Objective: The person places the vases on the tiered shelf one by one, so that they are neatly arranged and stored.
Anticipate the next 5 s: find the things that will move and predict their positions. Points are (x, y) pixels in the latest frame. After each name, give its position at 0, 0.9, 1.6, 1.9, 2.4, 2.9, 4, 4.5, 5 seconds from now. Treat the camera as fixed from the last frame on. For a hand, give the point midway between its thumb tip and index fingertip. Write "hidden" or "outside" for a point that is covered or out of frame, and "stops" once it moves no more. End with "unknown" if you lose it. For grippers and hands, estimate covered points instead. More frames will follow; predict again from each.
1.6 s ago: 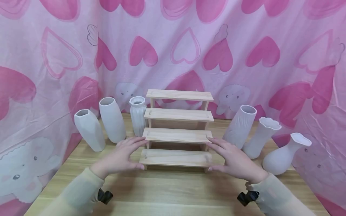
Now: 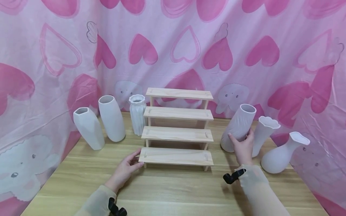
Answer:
white tapered vase with wavy texture: (238, 128) (236, 130) (239, 137) (242, 137) (241, 137) (221, 134) (188, 135) stops
right hand: (241, 130) (238, 133) (241, 141) (242, 142) (241, 143) (221, 138) (189, 138) stops

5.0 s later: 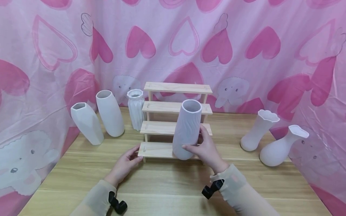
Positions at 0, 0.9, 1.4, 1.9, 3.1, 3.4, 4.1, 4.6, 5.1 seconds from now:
left hand: (142, 152) (142, 151) (142, 152) (142, 151) (123, 131) (112, 118) (105, 105) (106, 108) (109, 108)
right hand: (188, 134) (190, 136) (200, 138) (209, 150) stops

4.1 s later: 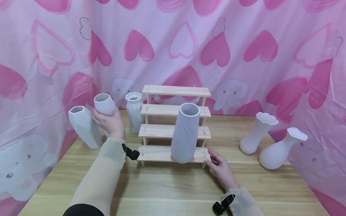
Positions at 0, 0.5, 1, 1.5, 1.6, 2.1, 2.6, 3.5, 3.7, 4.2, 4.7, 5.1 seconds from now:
smooth white oval vase: (108, 116) (109, 116) (110, 117) (111, 117) (111, 117) (112, 117) (110, 117) (112, 112) (111, 112) (110, 113) (116, 115) (124, 118)
left hand: (103, 108) (104, 111) (107, 111) (110, 113) (110, 113) (111, 115) (109, 114) (111, 109) (110, 108) (109, 110) (117, 112) (124, 115)

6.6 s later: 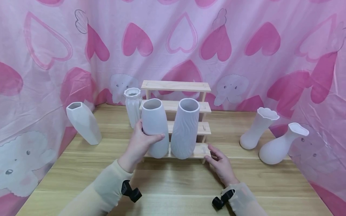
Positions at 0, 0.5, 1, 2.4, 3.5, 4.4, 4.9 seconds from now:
left hand: (157, 125) (159, 127) (159, 128) (153, 128) (128, 124) (127, 109) (134, 108)

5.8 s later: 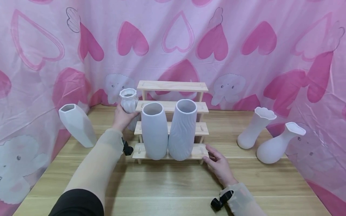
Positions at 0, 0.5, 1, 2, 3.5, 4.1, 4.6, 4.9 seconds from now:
white ribbed vase with ruffled rim: (130, 109) (130, 109) (129, 110) (121, 109) (139, 101) (144, 103) stops
left hand: (130, 106) (130, 107) (130, 106) (118, 106) (137, 99) (141, 101) (142, 103) (143, 104)

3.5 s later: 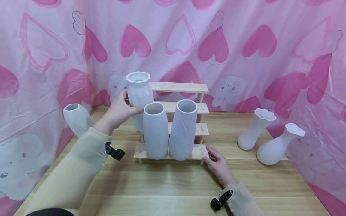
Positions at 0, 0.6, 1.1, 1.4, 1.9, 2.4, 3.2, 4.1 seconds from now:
left hand: (139, 99) (143, 101) (144, 103) (144, 104) (144, 104) (138, 111) (136, 146) (138, 151)

